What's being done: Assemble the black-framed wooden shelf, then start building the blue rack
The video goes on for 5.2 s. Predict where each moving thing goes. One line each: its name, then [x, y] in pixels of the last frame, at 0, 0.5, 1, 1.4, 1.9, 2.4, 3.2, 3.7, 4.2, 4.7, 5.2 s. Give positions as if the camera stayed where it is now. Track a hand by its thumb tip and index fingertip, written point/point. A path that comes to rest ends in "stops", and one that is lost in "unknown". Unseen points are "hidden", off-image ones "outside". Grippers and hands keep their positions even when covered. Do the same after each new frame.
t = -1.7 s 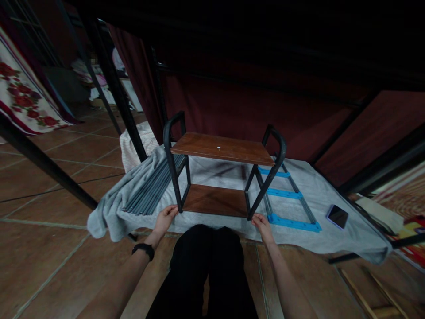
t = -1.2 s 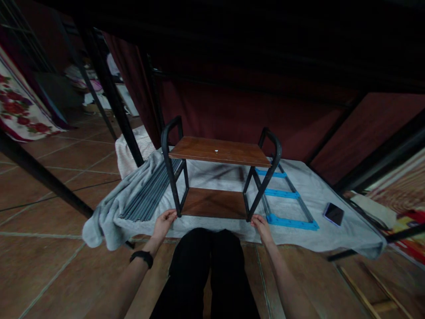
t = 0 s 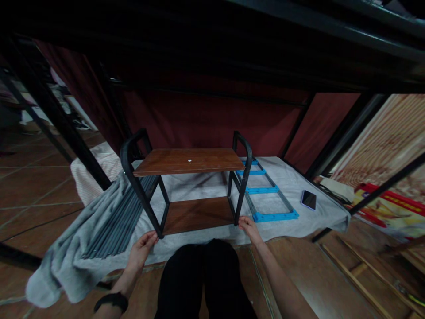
left hand: [159, 235]/[158, 233] [160, 235]/[158, 233] [160, 234]/[158, 233] [159, 234]/[157, 233] [160, 235]/[158, 234] [159, 234]/[158, 233] [157, 225]/[156, 225] [167, 203]/[167, 203] [168, 203]/[167, 207] stops

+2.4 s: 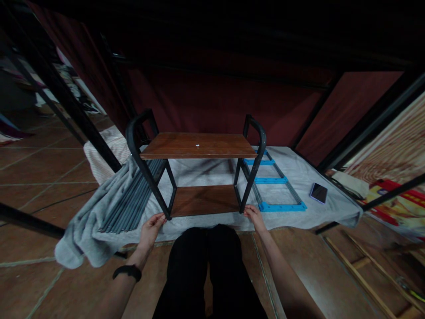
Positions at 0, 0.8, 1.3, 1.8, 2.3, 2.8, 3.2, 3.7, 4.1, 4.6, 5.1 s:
left hand: [167, 216]/[165, 215] [164, 208]/[164, 208] [174, 188]/[174, 188] [174, 188]/[174, 191] [175, 188]/[174, 190] [174, 188]/[174, 192] [175, 188]/[174, 190] [174, 189]/[174, 190] [168, 187]/[165, 187] [131, 158]/[129, 155] [133, 155]/[131, 152]

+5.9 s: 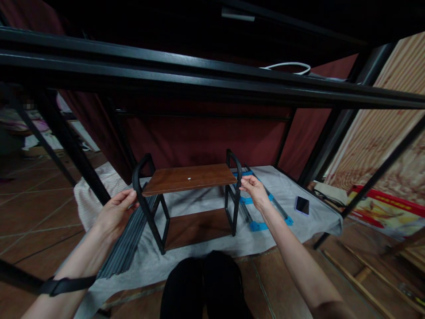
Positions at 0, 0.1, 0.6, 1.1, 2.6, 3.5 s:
right hand: [242, 181]/[243, 180] [242, 181]/[243, 180] [241, 181]/[243, 181] [243, 179]/[244, 180] [242, 181]/[245, 182] [230, 165]/[232, 167]

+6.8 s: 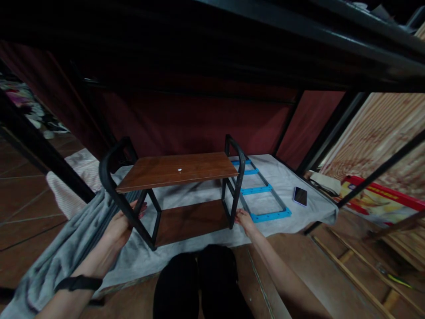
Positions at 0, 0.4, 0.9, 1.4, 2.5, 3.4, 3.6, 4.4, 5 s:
left hand: [140, 208]/[141, 202] [148, 215]/[152, 212] [150, 228]/[154, 225] [151, 230]/[154, 237] [148, 234]/[155, 237] unknown

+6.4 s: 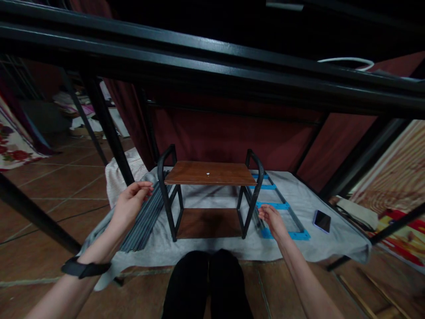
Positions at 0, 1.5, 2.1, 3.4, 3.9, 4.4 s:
black-framed wooden shelf: [209, 194] [209, 194] [209, 194] [243, 178] [401, 283] [354, 306]
left hand: [150, 187]/[152, 186] [151, 173]/[154, 175] [155, 156]/[151, 165] unknown
right hand: [263, 208]/[263, 207] [268, 162]/[265, 162] [262, 157]/[261, 158] [348, 138]/[339, 143] outside unknown

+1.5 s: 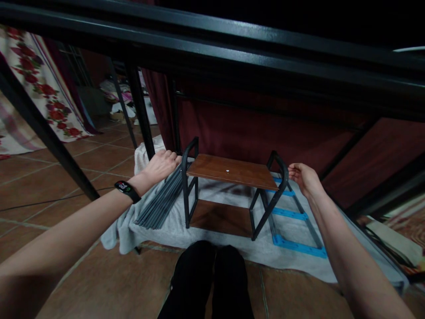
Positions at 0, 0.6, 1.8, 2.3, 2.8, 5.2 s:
black-framed wooden shelf: [226, 191] [226, 191] [274, 184] outside outside hidden
left hand: [175, 162]/[178, 164] [181, 146]/[176, 155] unknown
right hand: [294, 167]/[291, 167] [289, 162]/[287, 162] [417, 153]/[402, 159] outside unknown

